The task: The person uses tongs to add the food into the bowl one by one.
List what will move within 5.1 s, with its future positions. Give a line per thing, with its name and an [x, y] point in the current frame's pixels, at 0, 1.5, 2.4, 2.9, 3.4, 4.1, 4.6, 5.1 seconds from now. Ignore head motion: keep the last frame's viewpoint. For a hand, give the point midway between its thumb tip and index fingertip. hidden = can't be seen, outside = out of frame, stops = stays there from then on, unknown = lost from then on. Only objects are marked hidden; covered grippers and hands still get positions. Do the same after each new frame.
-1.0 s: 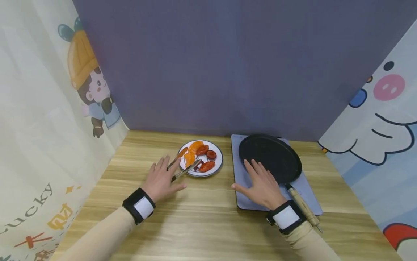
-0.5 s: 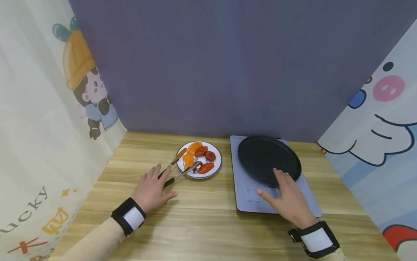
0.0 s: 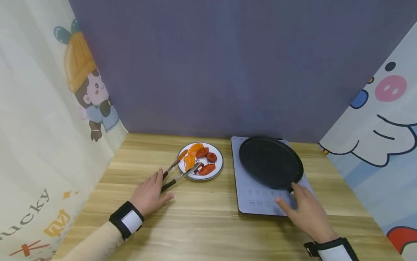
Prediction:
left hand: [167, 183] [165, 186] [165, 186] [165, 185] [165, 180] [174, 176] [174, 178] [178, 176]
right hand: [288, 193] [308, 206] stops

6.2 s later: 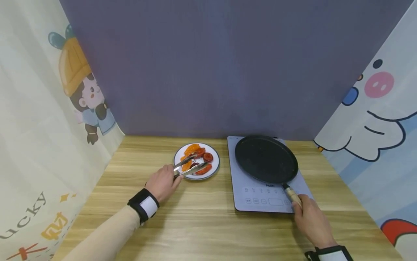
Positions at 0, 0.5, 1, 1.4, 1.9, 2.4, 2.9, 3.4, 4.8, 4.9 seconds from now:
metal tongs with black grips: [185, 167] [189, 165] [193, 163] [194, 163] [197, 163] stops
left hand: [178, 174] [183, 172] [188, 169] [190, 168] [193, 168] stops

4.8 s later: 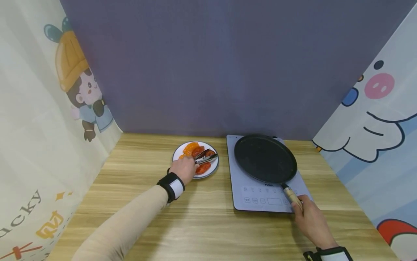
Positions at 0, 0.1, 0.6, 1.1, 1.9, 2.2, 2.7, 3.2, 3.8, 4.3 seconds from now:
metal tongs with black grips: [199, 159] [199, 160] [205, 151] [216, 148] [237, 149] [244, 149] [252, 148] [252, 148] [253, 149] [249, 150]
round red shrimp-like food piece: [210, 154] [210, 153] [217, 145] [229, 141] [251, 143] [256, 143] [262, 144] stops
left hand: [196, 167] [196, 166] [202, 159] [212, 156] [234, 156] [241, 155] [249, 154] [251, 153] [251, 155] [246, 154]

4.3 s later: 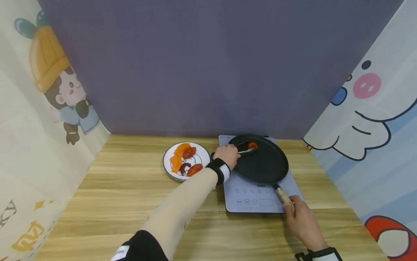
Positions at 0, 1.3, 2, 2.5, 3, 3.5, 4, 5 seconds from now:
metal tongs with black grips: [241, 150] [242, 147] [232, 151] [221, 157] [203, 165] [189, 164] [182, 162] [181, 161]
left hand: [238, 155] [239, 152] [225, 158] [215, 164] [197, 172] [184, 171] [177, 169] [176, 168]

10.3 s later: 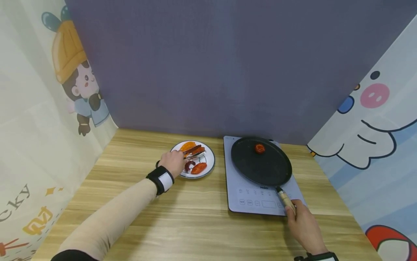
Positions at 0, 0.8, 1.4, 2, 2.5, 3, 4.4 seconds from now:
metal tongs with black grips: [188, 157] [199, 151] [210, 151] [223, 152] [228, 152] [233, 151] [233, 151]
oblong red chicken wing: [199, 151] [210, 145] [222, 146] [236, 147] [239, 148] [243, 148] [245, 148]
left hand: [185, 163] [195, 156] [206, 156] [220, 156] [225, 157] [230, 156] [229, 159]

